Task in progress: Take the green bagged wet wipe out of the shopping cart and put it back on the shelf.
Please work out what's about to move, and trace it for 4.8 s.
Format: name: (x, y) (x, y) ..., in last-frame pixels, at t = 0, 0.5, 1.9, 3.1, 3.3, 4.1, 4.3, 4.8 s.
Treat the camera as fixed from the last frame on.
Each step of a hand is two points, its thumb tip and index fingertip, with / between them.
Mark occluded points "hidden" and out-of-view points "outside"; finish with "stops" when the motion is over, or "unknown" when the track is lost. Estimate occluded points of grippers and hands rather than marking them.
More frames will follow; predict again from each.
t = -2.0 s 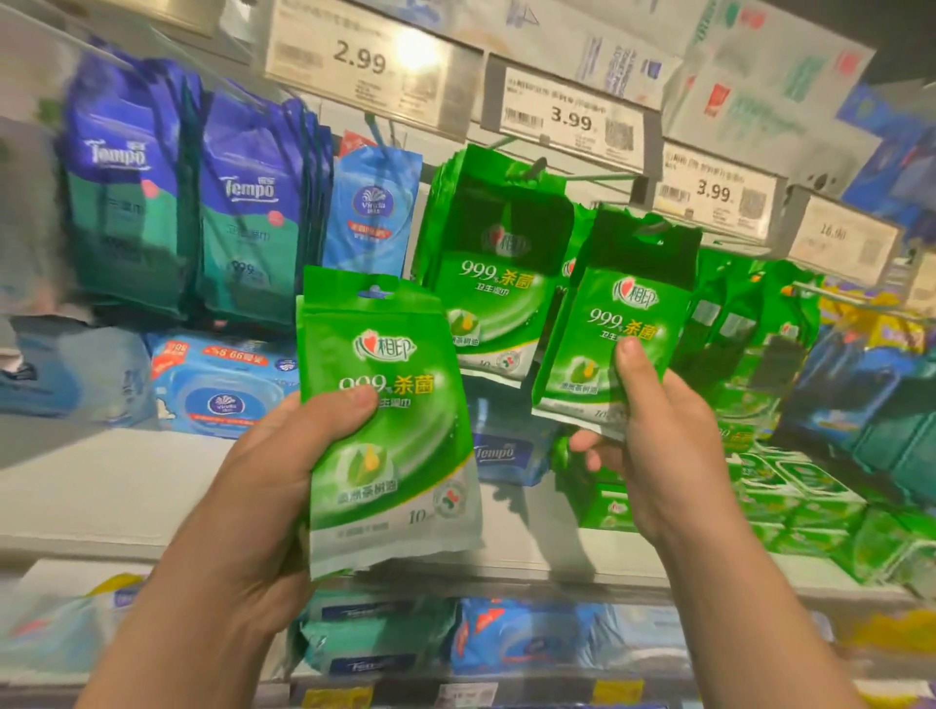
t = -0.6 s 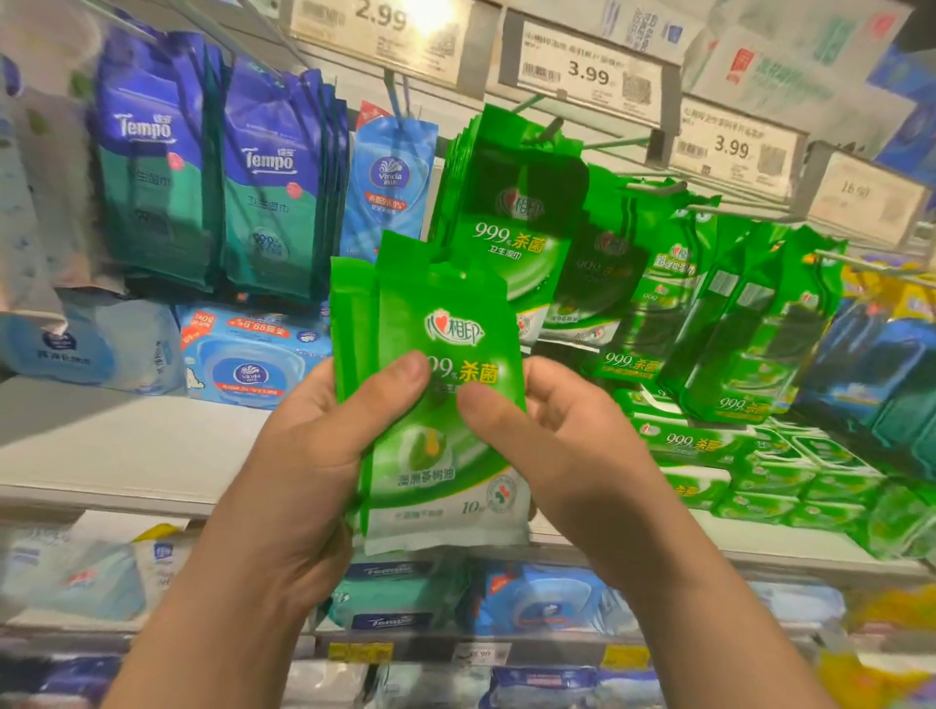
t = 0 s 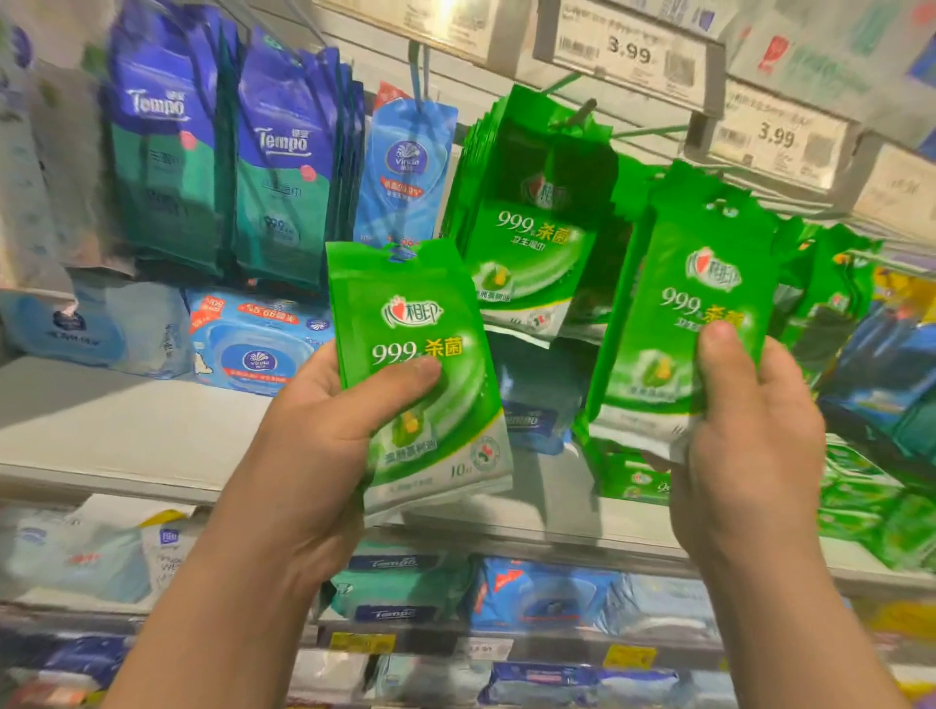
green wet wipe pack: (687, 314) (697, 267) (711, 271) hidden hidden hidden hidden hidden
green wet wipe pack: hidden hidden (684, 309) (754, 273) (694, 268) (708, 273) (708, 273) hidden
green wet wipe pack bunch: (417, 373) (431, 339) (447, 363) (442, 299) (445, 308) (484, 322) (505, 329) (587, 320)
left hand: (435, 377)/(440, 339) (465, 336)/(472, 296) (629, 348)/(591, 293) (554, 297)/(531, 246) (539, 306)/(525, 254) (586, 324)/(574, 271) (614, 333)/(595, 277) (664, 379)/(646, 368)
right hand: (710, 320)/(696, 317) (709, 263)/(716, 278) (605, 363)/(616, 359) (704, 301)/(694, 303) (662, 305)/(662, 308) (666, 387)/(652, 396) (677, 391)/(653, 402) (678, 385)/(649, 415)

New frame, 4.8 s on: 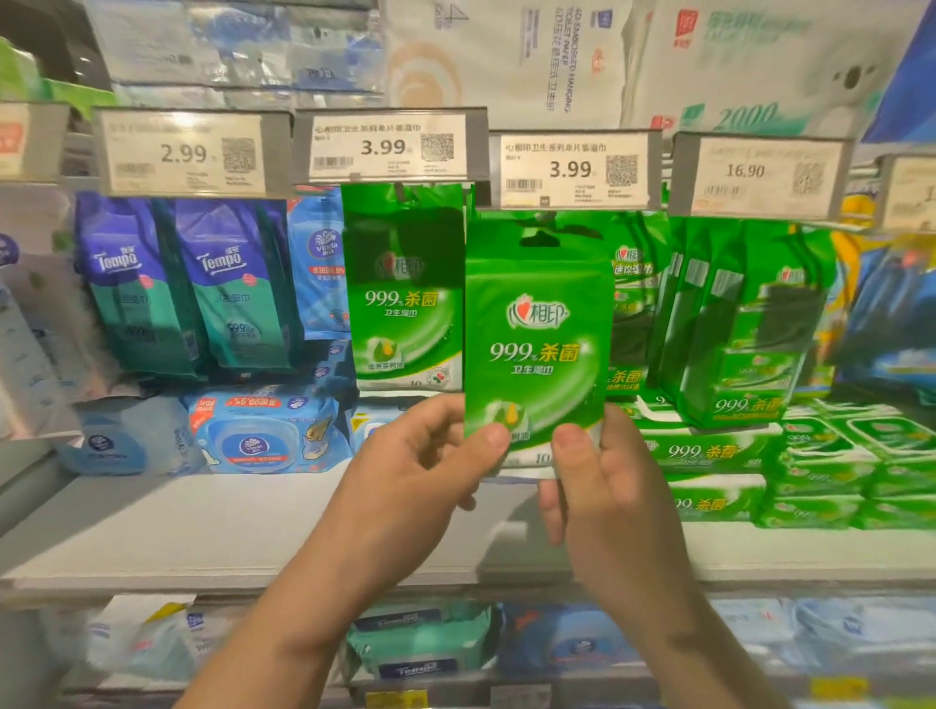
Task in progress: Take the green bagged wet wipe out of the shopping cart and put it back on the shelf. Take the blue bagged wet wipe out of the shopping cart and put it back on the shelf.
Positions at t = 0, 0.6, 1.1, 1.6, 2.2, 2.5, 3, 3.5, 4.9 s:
green wet wipe pack bunch: (537, 348) (536, 319) (520, 308) (520, 308) hidden hidden hidden hidden hidden
left hand: (525, 428)/(517, 416) (511, 393)/(513, 416) (488, 472)/(484, 462) outside/(223, 635) unknown
right hand: (558, 425)/(551, 457) (561, 375)/(570, 426) (552, 461)/(550, 486) (397, 653)/(412, 595) outside unknown

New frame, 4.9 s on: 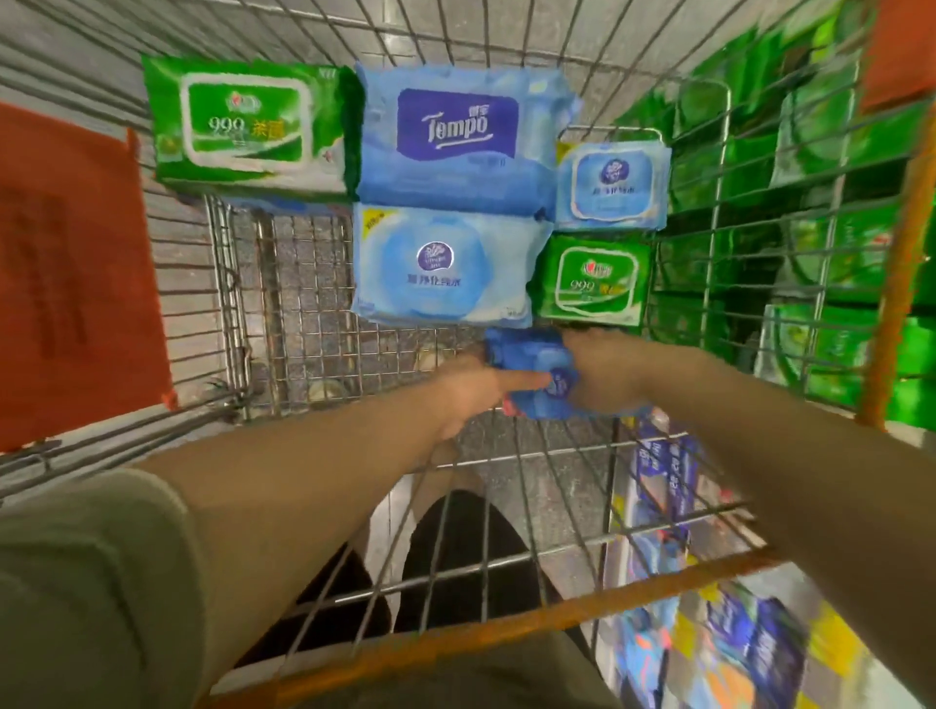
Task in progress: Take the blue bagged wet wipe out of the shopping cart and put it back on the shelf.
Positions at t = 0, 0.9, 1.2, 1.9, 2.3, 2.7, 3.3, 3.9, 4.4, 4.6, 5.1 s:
blue Vinda wipe pack bunch: (563, 376) (561, 382) (560, 387) (558, 395) (567, 392) (572, 397) (469, 409) hidden hidden hidden hidden
left hand: (564, 379)/(522, 355) (560, 401)/(535, 368) (550, 413)/(541, 381) (548, 414)/(502, 357) (553, 415)/(543, 378) (555, 430)/(540, 376) (343, 292)/(395, 301) unknown
right hand: (553, 395)/(565, 364) (559, 414)/(553, 359) (557, 418)/(549, 357) (556, 435)/(528, 360) (553, 438)/(547, 397) (560, 446)/(545, 380) (441, 451)/(425, 420) unknown

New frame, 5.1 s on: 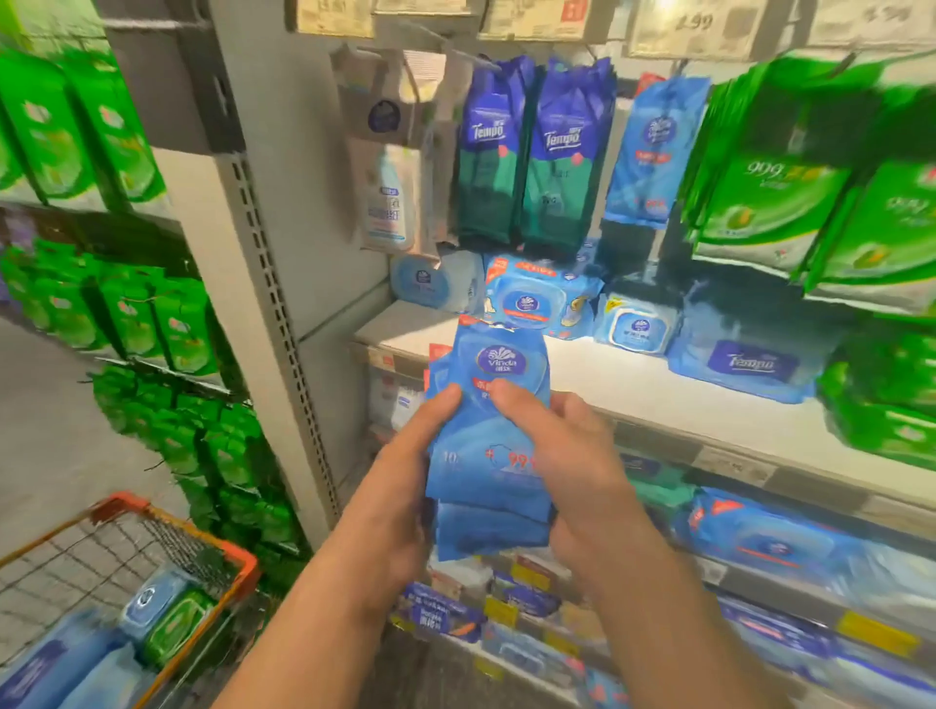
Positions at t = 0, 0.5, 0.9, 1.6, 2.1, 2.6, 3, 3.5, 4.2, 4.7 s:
blue Vinda wipe pack bunch: (490, 439) (531, 351) (500, 307) (521, 261) (511, 292) (505, 275) (509, 275) (524, 289) (518, 309) (530, 301)
blue Vinda wipe pack: hidden hidden (558, 219) (604, 147) (601, 140) (614, 138) stops
blue Vinda wipe pack: hidden hidden hidden hidden hidden hidden hidden hidden (530, 222) (530, 125)
left hand: (463, 400)/(511, 404) (514, 308)/(557, 321) (501, 274)/(526, 283) (524, 227)/(540, 224) (509, 258)/(525, 264) (506, 243)/(531, 245) (509, 242)/(530, 241) (526, 258)/(544, 263) (530, 259)/(557, 275) (537, 270)/(553, 277)
right hand: (480, 388)/(480, 387) (547, 308)/(536, 309) (610, 224)/(598, 224) (664, 137)/(655, 154) (610, 199)/(612, 217) (625, 178)/(616, 191) (634, 231)/(617, 237) (520, 260)/(548, 281) (582, 265)/(585, 284) (624, 199)/(638, 208)

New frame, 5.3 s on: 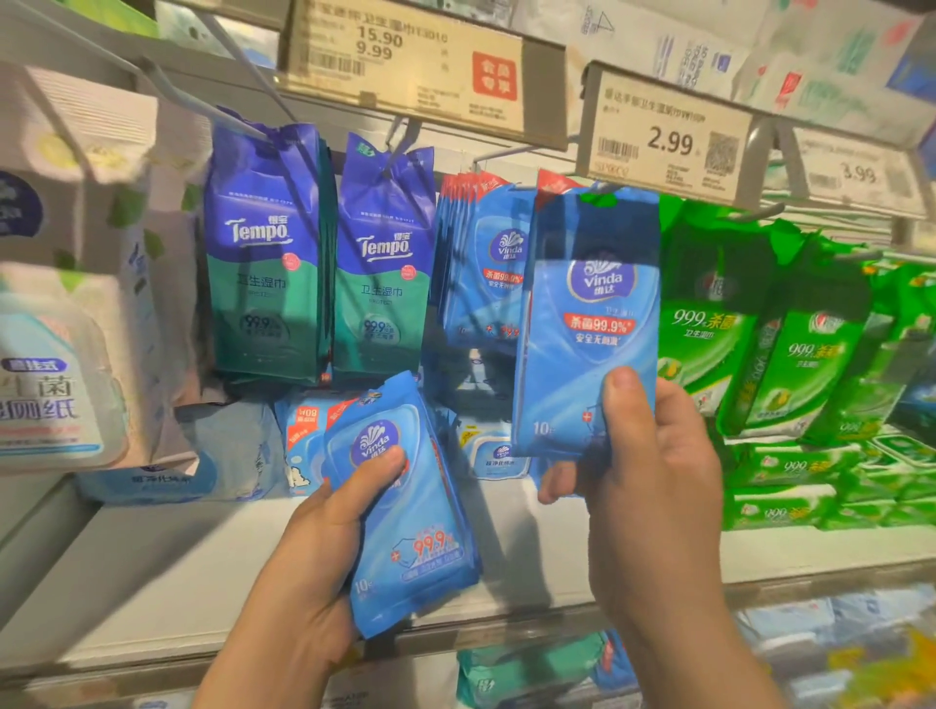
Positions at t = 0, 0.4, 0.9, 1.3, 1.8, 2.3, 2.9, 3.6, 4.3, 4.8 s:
blue Vinda wipe pack bunch: (402, 504) (398, 502) (399, 504) (383, 502) (388, 494) (364, 474) (376, 474) (377, 481) stops
blue Vinda wipe pack: (588, 322) (557, 311) (513, 280) (498, 272) (498, 272) (498, 272) (498, 272) (498, 272) (498, 272) hidden
blue Vinda wipe pack: hidden hidden hidden hidden hidden (464, 445) (567, 314) (542, 364) (532, 305) (498, 279)
left hand: (406, 463)/(421, 449) (404, 471)/(422, 449) (401, 469)/(410, 443) (388, 469)/(396, 447) (425, 469)/(377, 433) (374, 436)/(369, 414) (370, 431)/(368, 410) (372, 445)/(372, 429) (368, 442)/(370, 430) (371, 457)/(372, 435)
right hand: (608, 373)/(593, 383) (534, 370)/(504, 378) (508, 316)/(494, 343) (476, 366)/(470, 394) (401, 515)/(432, 497) (492, 454)/(489, 462) (638, 386)/(634, 376) (592, 394)/(598, 397) (588, 384)/(571, 380) (515, 330)/(513, 356)

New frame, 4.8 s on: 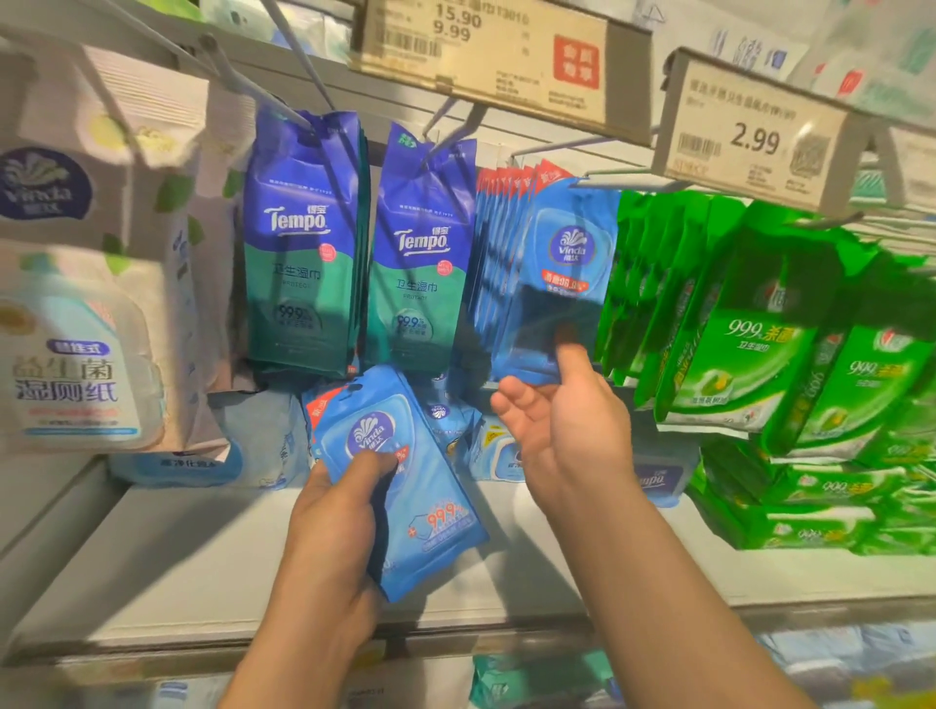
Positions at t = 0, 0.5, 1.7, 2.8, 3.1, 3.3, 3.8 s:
blue Vinda wipe pack bunch: (399, 479) (402, 480) (408, 467) (424, 458) (416, 455) (413, 447) (442, 423)
blue Vinda wipe pack: hidden hidden (589, 431) (610, 307) (571, 290) (570, 289) (581, 284)
left hand: (399, 455)/(399, 432) (407, 457)/(396, 431) (413, 467)/(408, 423) (426, 459)/(422, 409) (418, 459)/(412, 409) (414, 449)/(407, 400) (456, 421)/(444, 381)
right hand: (553, 331)/(549, 359) (496, 402)/(489, 428) (636, 461)/(619, 470) (597, 371)/(576, 398) (563, 341)/(550, 365) (563, 346)/(550, 368) (488, 486)/(484, 507)

